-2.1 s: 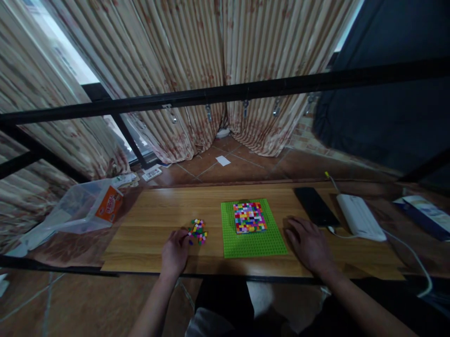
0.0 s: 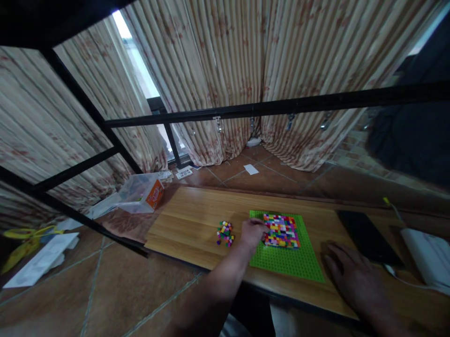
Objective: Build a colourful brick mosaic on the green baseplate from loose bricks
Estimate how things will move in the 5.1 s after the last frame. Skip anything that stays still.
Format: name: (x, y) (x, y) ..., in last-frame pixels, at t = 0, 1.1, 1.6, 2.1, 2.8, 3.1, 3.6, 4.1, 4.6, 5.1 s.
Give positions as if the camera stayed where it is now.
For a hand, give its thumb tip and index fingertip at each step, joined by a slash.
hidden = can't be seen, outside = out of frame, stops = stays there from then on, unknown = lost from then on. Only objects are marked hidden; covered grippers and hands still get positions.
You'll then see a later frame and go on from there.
small dark brick: hidden hidden (255, 232) (266, 229) (265, 228) (269, 226) (268, 226) (268, 226) (269, 226) hidden
left hand: (269, 229)/(269, 227) (220, 226)/(225, 227) (254, 234)/(258, 234) (264, 232)/(269, 231) (262, 230)/(267, 231) (269, 226)/(269, 229) (266, 226)/(267, 226) (267, 227)/(268, 227) (267, 226)/(266, 230) (216, 248)/(221, 243)

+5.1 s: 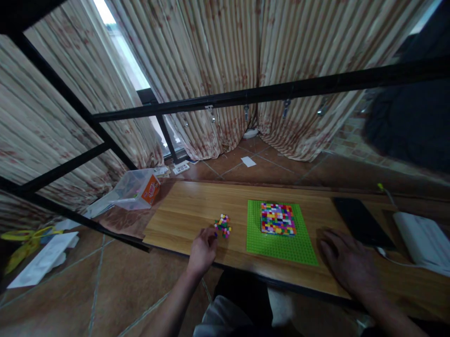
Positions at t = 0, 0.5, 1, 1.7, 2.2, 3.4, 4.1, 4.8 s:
small green brick: hidden hidden (219, 228) (260, 213) hidden (267, 214) (265, 214) (264, 209)
left hand: (213, 240)/(218, 235) (214, 235)/(218, 236) (217, 233)/(220, 230) (256, 215)/(264, 216) (267, 215)/(268, 221) (266, 217)/(270, 215) (261, 219)/(266, 210) (265, 213)/(263, 207)

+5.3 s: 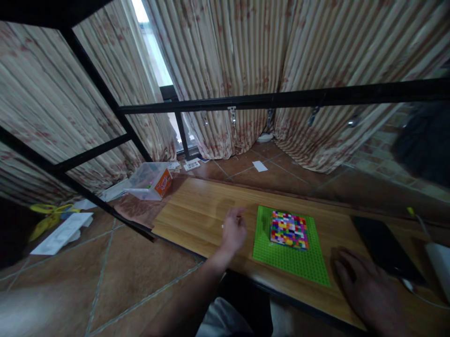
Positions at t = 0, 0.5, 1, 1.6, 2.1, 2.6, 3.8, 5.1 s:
left hand: (241, 220)/(246, 210) (223, 229)/(230, 226) (225, 228)/(227, 226) (258, 260)/(252, 256) unknown
right hand: (338, 266)/(337, 252) (339, 266)/(339, 254) (338, 266)/(338, 254) (253, 249)/(251, 245) unknown

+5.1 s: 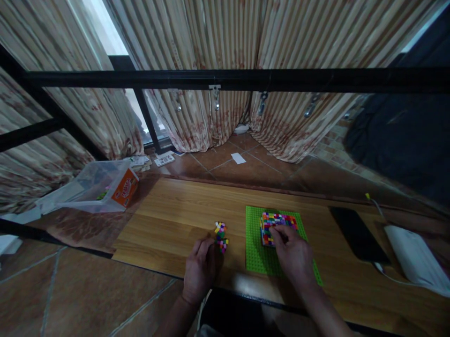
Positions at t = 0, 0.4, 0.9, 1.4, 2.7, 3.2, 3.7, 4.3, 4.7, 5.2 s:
small orange brick: hidden hidden hidden (257, 279) (250, 286) (265, 278) (274, 266) (274, 228) stops
small magenta brick: hidden hidden hidden hidden hidden (253, 298) hidden hidden hidden (245, 280)
left hand: (212, 248)/(217, 244) (212, 249)/(217, 243) (213, 250)/(213, 243) (258, 281)/(255, 270) (260, 272)/(260, 280) (263, 273)/(264, 278) (265, 267)/(267, 278) (254, 267)/(254, 273) (253, 269)/(254, 274) (240, 251)/(253, 259)
right hand: (272, 230)/(272, 231) (270, 230)/(271, 235) (285, 235)/(277, 235) (262, 289)/(254, 274) (255, 295)/(246, 294) (268, 284)/(262, 276) (279, 268)/(272, 263) (275, 230)/(274, 229) stops

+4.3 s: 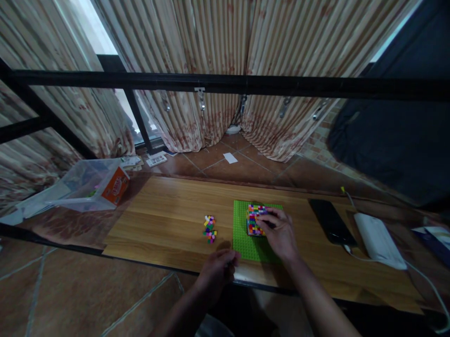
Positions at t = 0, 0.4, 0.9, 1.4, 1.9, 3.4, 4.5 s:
small green brick: hidden hidden (232, 256) (231, 256) (259, 231) (261, 218) (260, 220)
left hand: (237, 252)/(238, 259) (237, 254)/(238, 259) (225, 239)/(237, 247) (215, 235)/(235, 242) (217, 236)/(237, 241) stops
right hand: (258, 220)/(257, 220) (258, 219)/(258, 220) (260, 218)/(258, 220) (236, 256)/(228, 254) (264, 234)/(258, 231) (263, 221)/(260, 219) (262, 220)/(259, 221)

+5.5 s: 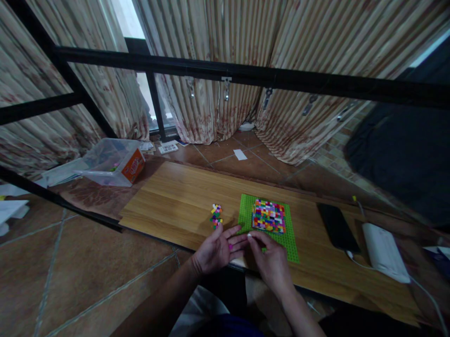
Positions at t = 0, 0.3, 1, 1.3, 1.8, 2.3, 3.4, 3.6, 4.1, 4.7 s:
small white brick: (249, 236) (268, 220) (262, 216) (264, 214) (264, 215) (268, 214) hidden hidden hidden hidden
small magenta brick: (230, 247) (230, 248) (230, 249) (231, 248) (231, 249) (231, 249) (256, 235) (267, 231) (269, 217) (265, 215)
right hand: (252, 238)/(247, 236) (270, 220)/(267, 219) (265, 218)/(261, 214) (267, 216)/(263, 214) (266, 215)/(262, 215) (268, 216)/(266, 215) (256, 237)/(254, 236) (267, 231)/(265, 231) (271, 220)/(265, 216) (266, 217)/(263, 214)

